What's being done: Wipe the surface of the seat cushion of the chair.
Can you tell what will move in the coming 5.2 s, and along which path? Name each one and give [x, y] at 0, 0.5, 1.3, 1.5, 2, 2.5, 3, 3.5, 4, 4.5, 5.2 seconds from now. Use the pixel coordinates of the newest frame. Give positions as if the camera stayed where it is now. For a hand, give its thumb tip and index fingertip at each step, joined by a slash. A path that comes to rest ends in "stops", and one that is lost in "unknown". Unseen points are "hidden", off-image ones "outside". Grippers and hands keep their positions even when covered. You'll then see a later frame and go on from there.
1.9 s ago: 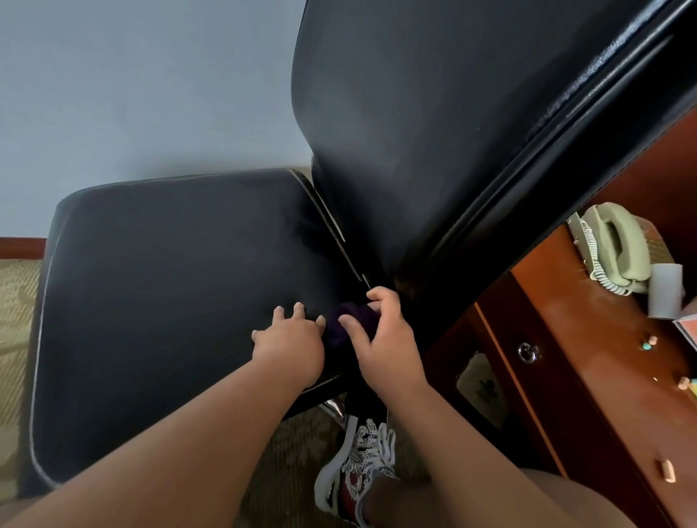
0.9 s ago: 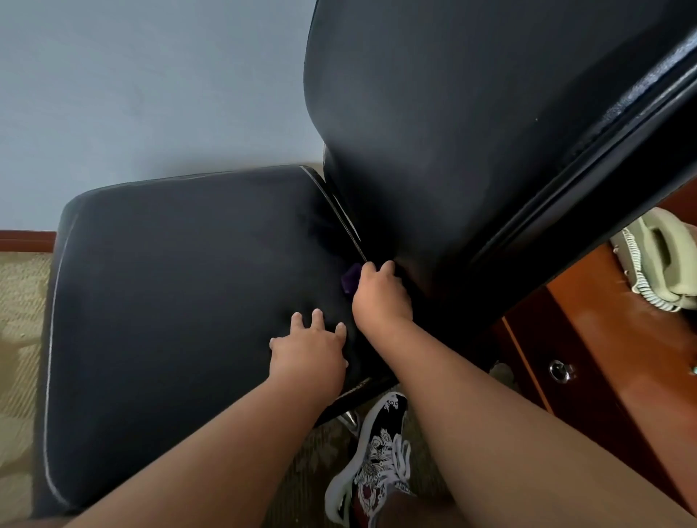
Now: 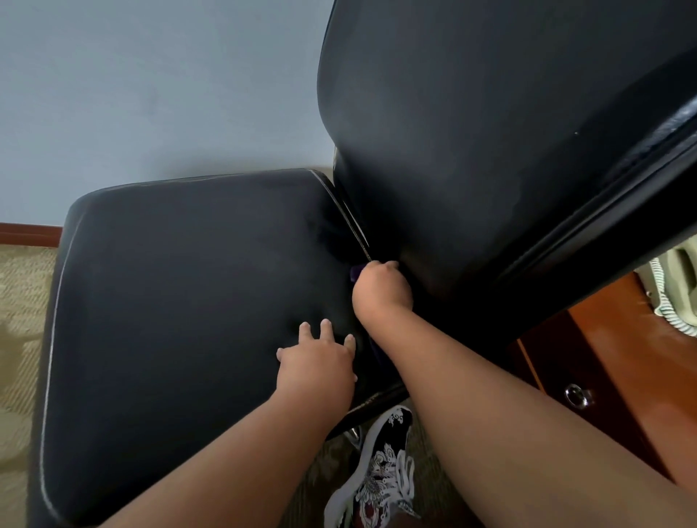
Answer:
purple cleaning cloth: [357, 273] [374, 303] [349, 243] [350, 255] [364, 292] [339, 226] [367, 282] [373, 303] [341, 242] [396, 340] [416, 350]
left hand: [349, 369]/[350, 327] [351, 367]/[351, 325] [352, 364]/[351, 323] [349, 369]/[349, 329] [349, 369]/[315, 303] [350, 365]/[321, 306] [354, 361]/[322, 306] [350, 368]/[321, 307] [353, 359]/[321, 303] [356, 360]/[323, 304] [358, 357]/[325, 302]
right hand: [372, 282]/[382, 270] [398, 319]/[401, 283] [364, 250]/[369, 239] [367, 266]/[370, 238] [379, 309]/[388, 274] [352, 235]/[360, 224] [371, 296]/[388, 265] [385, 322]/[393, 284] [351, 253]/[365, 230] [415, 353]/[415, 324] [431, 344]/[437, 337]

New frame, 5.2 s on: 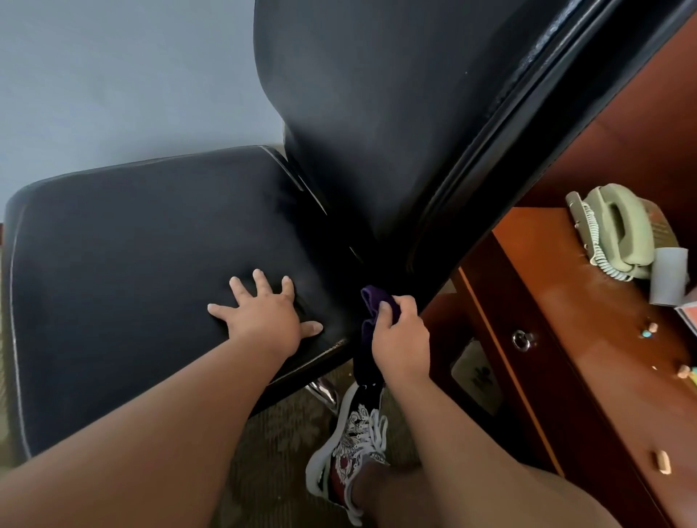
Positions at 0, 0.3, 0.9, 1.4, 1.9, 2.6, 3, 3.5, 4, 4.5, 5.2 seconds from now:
purple cleaning cloth: [374, 309] [362, 325] [376, 305] [350, 333] [365, 324] [335, 344] [332, 334] [387, 284] [354, 314] [366, 295] [346, 316]
black leather swivel chair: [292, 226] [292, 226] [292, 226] [292, 226] [297, 226] [278, 218] [278, 217] stops
left hand: [320, 319]/[286, 272] [319, 321]/[285, 273] [319, 320]/[285, 272] [321, 320]/[287, 273] [243, 342]/[240, 299] [280, 344]/[263, 320] [284, 344]/[270, 307] [292, 340]/[285, 304] [291, 343]/[282, 307] [286, 347]/[281, 308] [284, 348]/[278, 309]
right hand: [386, 301]/[393, 297] [370, 320]/[374, 311] [385, 300]/[389, 293] [354, 329]/[357, 319] [369, 312]/[375, 301] [332, 336]/[335, 331] [329, 323]/[338, 318] [390, 266]/[392, 257] [340, 298]/[346, 291] [361, 272]/[364, 266] [340, 300]/[349, 299]

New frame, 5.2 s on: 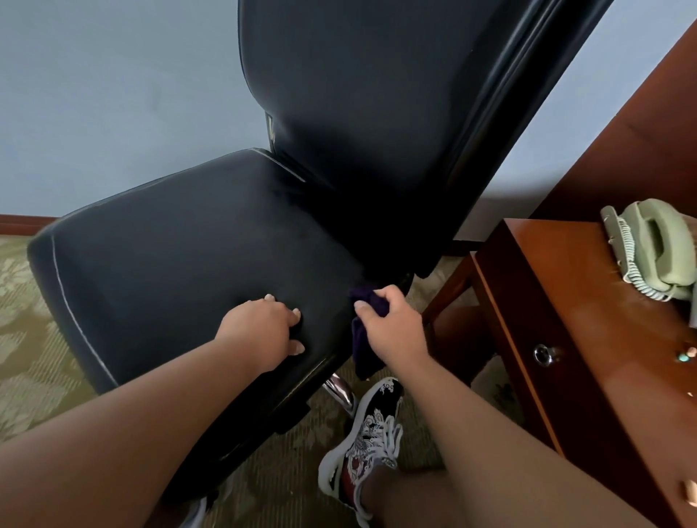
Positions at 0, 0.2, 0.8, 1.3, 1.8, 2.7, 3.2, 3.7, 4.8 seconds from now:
purple cleaning cloth: [365, 317] [353, 325] [414, 293] [439, 297] [423, 290] [362, 292] [357, 289] [341, 296] [348, 320]
left hand: [305, 343]/[302, 306] [305, 344]/[302, 306] [310, 337]/[307, 303] [309, 339]/[306, 304] [304, 342]/[304, 307] [305, 343]/[303, 305] [302, 344]/[302, 306] [300, 345]/[299, 307] [273, 376]/[282, 332]
right hand: [360, 302]/[369, 300] [345, 311]/[355, 306] [420, 273]/[419, 276] [438, 291]/[441, 295] [426, 280]/[426, 285] [361, 283]/[367, 277] [354, 282]/[358, 271] [341, 295]/[344, 280] [348, 330]/[341, 292]

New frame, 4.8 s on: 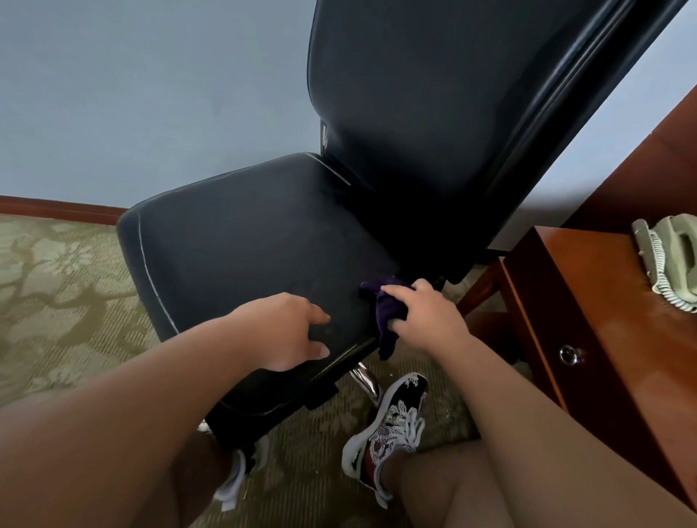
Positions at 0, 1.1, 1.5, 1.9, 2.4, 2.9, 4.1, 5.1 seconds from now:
purple cleaning cloth: [387, 307] [340, 350] [381, 327] [373, 331] [370, 331] [388, 327] [399, 308] [408, 287]
black leather swivel chair: [352, 218] [352, 219] [348, 215] [342, 215] [336, 214] [329, 211] [325, 206] [325, 205]
left hand: [328, 344]/[333, 309] [298, 343]/[312, 303] [315, 340]/[324, 303] [328, 336]/[327, 293] [328, 343]/[313, 295] [334, 348]/[325, 298] [346, 347]/[338, 296] [346, 347]/[340, 296]
right hand: [387, 315]/[382, 282] [332, 356]/[339, 350] [381, 325]/[382, 325] [362, 327]/[374, 315] [363, 329]/[374, 326] [388, 310]/[394, 311] [400, 288]/[406, 285] [402, 286]/[410, 272]

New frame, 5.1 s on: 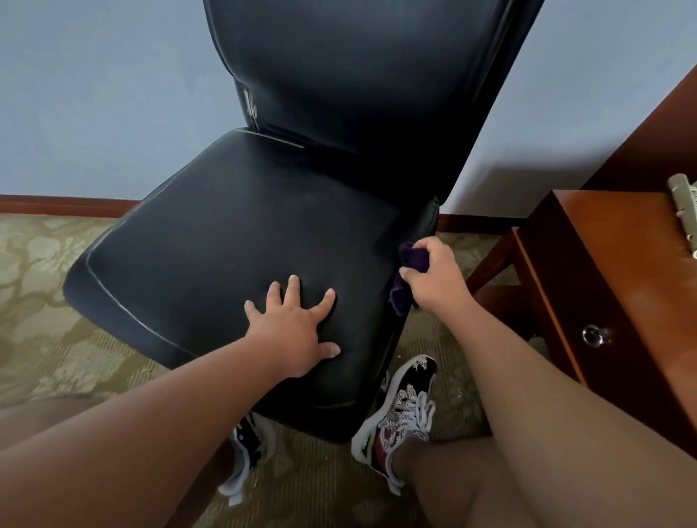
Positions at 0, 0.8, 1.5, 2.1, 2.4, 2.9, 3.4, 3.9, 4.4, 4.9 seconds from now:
purple cleaning cloth: [408, 269] [372, 383] [414, 313] [436, 314] [380, 334] [426, 300] [353, 342] [431, 293] [373, 334] [412, 303]
black leather swivel chair: [311, 182] [311, 179] [298, 179] [289, 177] [286, 177] [278, 177] [276, 176] [271, 175] [267, 179] [243, 185]
left hand: [340, 341]/[332, 284] [362, 327]/[346, 275] [390, 307]/[362, 262] [369, 306]/[343, 257] [364, 307]/[331, 257] [362, 310]/[338, 258] [360, 301]/[345, 256] [370, 300]/[347, 256] [364, 298]/[347, 257] [317, 312]/[317, 270]
right hand: [402, 268]/[410, 252] [366, 397]/[366, 370] [405, 322]/[416, 310] [431, 317]/[442, 306] [375, 350]/[386, 325] [420, 302]/[433, 286] [350, 351]/[352, 321] [432, 284]/[444, 275] [372, 338]/[381, 326] [404, 309]/[411, 295]

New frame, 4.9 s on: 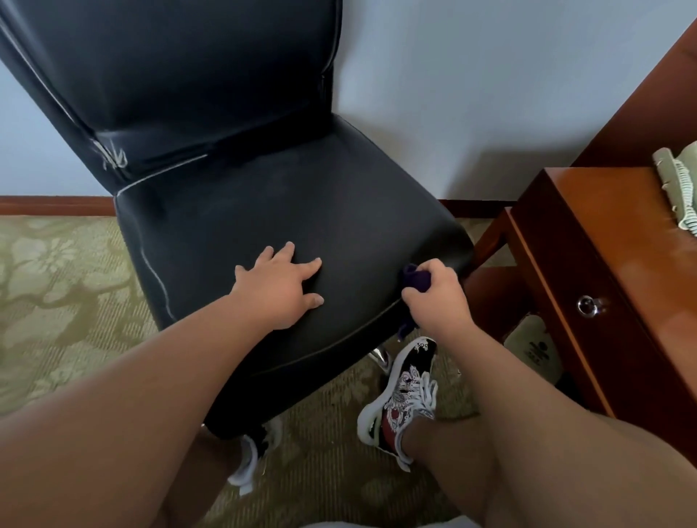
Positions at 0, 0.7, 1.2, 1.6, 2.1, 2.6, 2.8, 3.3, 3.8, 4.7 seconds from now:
purple cleaning cloth: [414, 283] [388, 272] [352, 280] [399, 247] [373, 286] [388, 277] [385, 279] [343, 300] [383, 275] [418, 297]
black leather swivel chair: [242, 170] [237, 173] [238, 173] [240, 172] [232, 176] [218, 184] [214, 187] [213, 190] [211, 194] [201, 208]
left hand: [322, 295]/[319, 254] [330, 293]/[328, 255] [334, 291]/[332, 255] [330, 293]/[329, 256] [345, 285]/[338, 250] [317, 305]/[340, 277] [325, 317]/[334, 278] [332, 304]/[343, 276] [366, 291]/[363, 262] [339, 354]/[349, 272]
right hand: [406, 289]/[413, 275] [384, 277]/[391, 260] [349, 293]/[356, 271] [397, 248]/[403, 233] [368, 301]/[377, 278] [386, 283]/[391, 267] [381, 289]/[388, 273] [343, 305]/[347, 288] [380, 283]/[388, 275] [416, 292]/[427, 287]

